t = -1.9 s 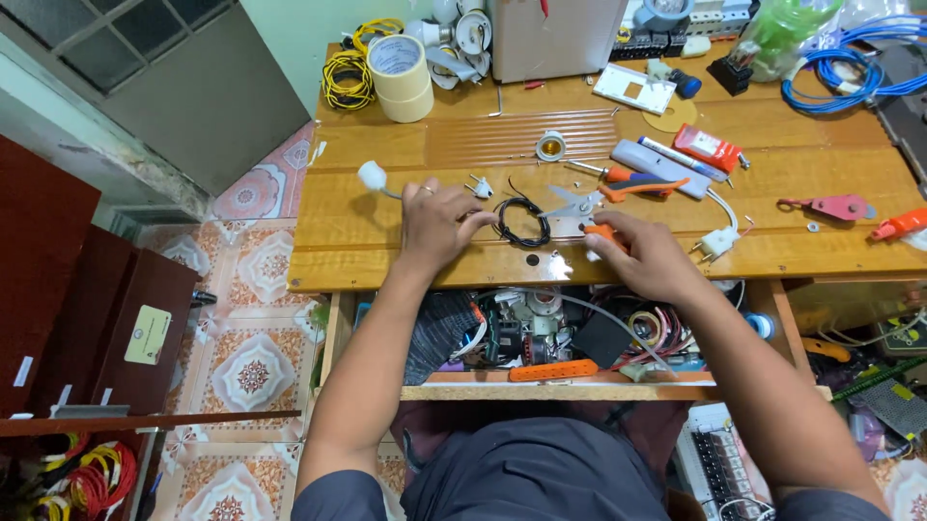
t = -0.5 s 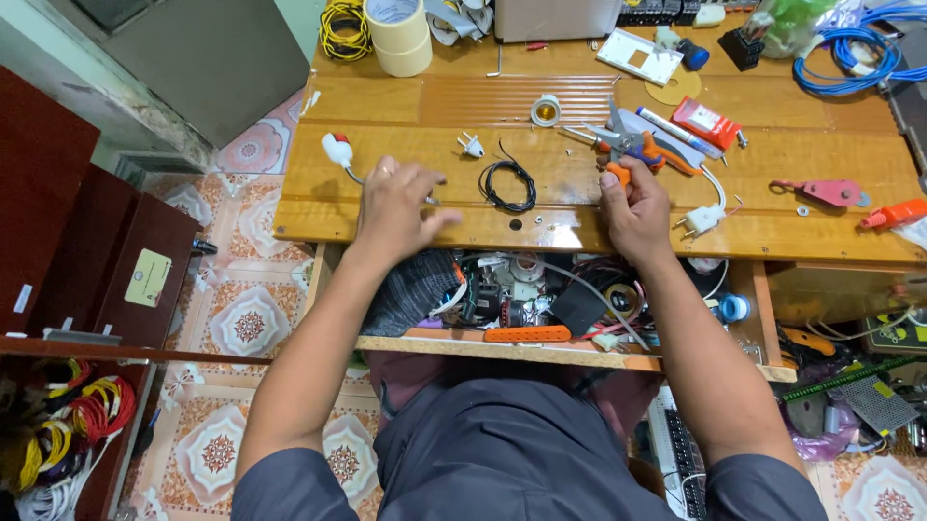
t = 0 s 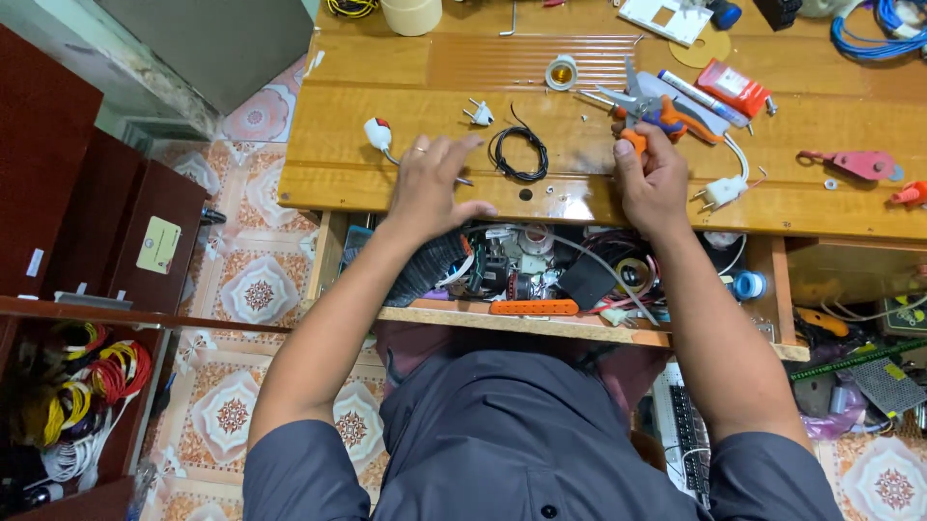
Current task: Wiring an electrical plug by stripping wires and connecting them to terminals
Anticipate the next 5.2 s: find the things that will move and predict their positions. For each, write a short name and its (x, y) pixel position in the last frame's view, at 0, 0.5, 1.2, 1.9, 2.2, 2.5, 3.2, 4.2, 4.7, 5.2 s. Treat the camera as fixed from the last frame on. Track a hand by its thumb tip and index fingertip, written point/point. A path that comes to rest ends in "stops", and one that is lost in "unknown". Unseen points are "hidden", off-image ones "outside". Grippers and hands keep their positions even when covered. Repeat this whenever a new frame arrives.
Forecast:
orange-handled snips: (643, 113) (618, 127) (587, 138) (635, 83) (630, 78) (598, 113) (602, 99) (580, 121) (560, 125) (563, 127)
white switch with red button and grey cord: (380, 136) (397, 133) (385, 73) (353, 92) (356, 117) (362, 115) (391, 62) (401, 61) (409, 54) (407, 51)
left hand: (492, 216)/(482, 143) (508, 198)/(493, 122) (526, 143)/(502, 73) (471, 101)/(460, 91) (473, 106)/(458, 100) (482, 110)/(466, 105) (482, 77)/(488, 83) (494, 107)/(498, 101) (494, 109)/(500, 102) (495, 114)/(501, 108)
right hand: (628, 143)/(628, 132) (591, 164)/(597, 150) (555, 174)/(553, 168) (607, 125)/(608, 116) (601, 102)/(604, 102) (565, 145)/(578, 136) (587, 132)/(588, 119) (567, 146)/(569, 129) (550, 151)/(547, 134) (560, 155)/(554, 142)

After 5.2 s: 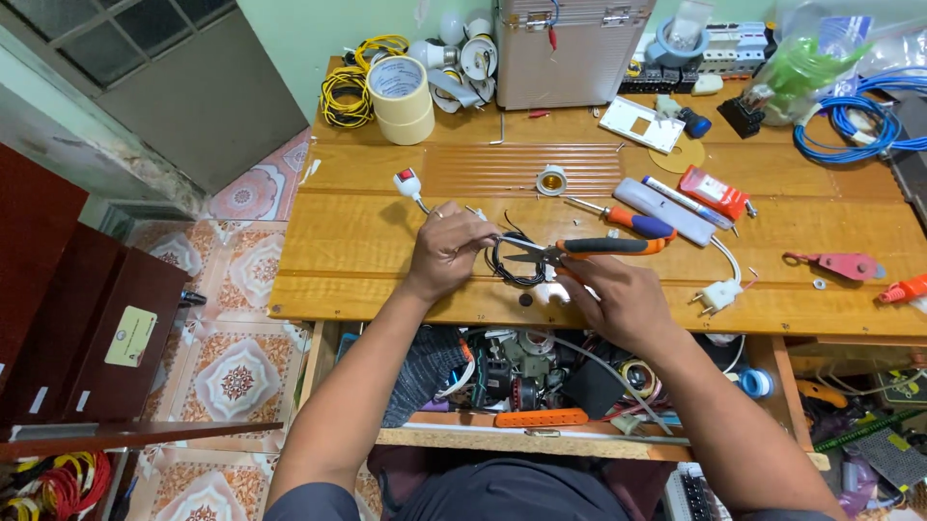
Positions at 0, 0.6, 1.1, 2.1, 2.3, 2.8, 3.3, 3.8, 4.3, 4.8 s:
orange-handled snips: (565, 250) (566, 250) (564, 256) (570, 258) (572, 259) (583, 269) (582, 308) (601, 292) (577, 263) (594, 303)
white switch with red button and grey cord: (410, 185) (406, 185) (418, 185) (409, 235) (412, 242) (403, 253) (421, 260) (428, 254) (417, 262) (419, 271)
left hand: (499, 241)/(503, 235) (503, 242)/(513, 235) (501, 246)/(509, 245) (493, 251)/(491, 249) (491, 255)/(489, 261) (492, 265)/(499, 274) (524, 296)/(502, 290) (512, 284)/(516, 291) (495, 272)/(501, 279) (527, 288)/(505, 287)
right hand: (564, 277)/(557, 264) (566, 279)/(560, 264) (565, 278)/(561, 268) (566, 277)/(565, 274) (573, 269)/(570, 260) (587, 296)/(575, 308) (618, 308)/(594, 285) (604, 327)/(628, 349) (613, 302)/(594, 267) (616, 307)/(610, 299)

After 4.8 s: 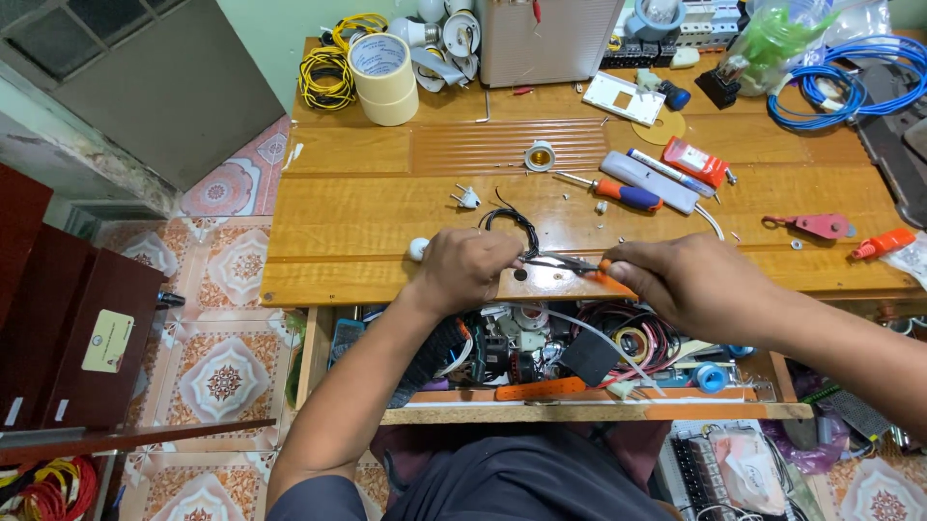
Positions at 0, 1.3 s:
orange-handled snips: (594, 271) (574, 285)
left hand: (527, 261)/(505, 262) (501, 239)/(505, 253)

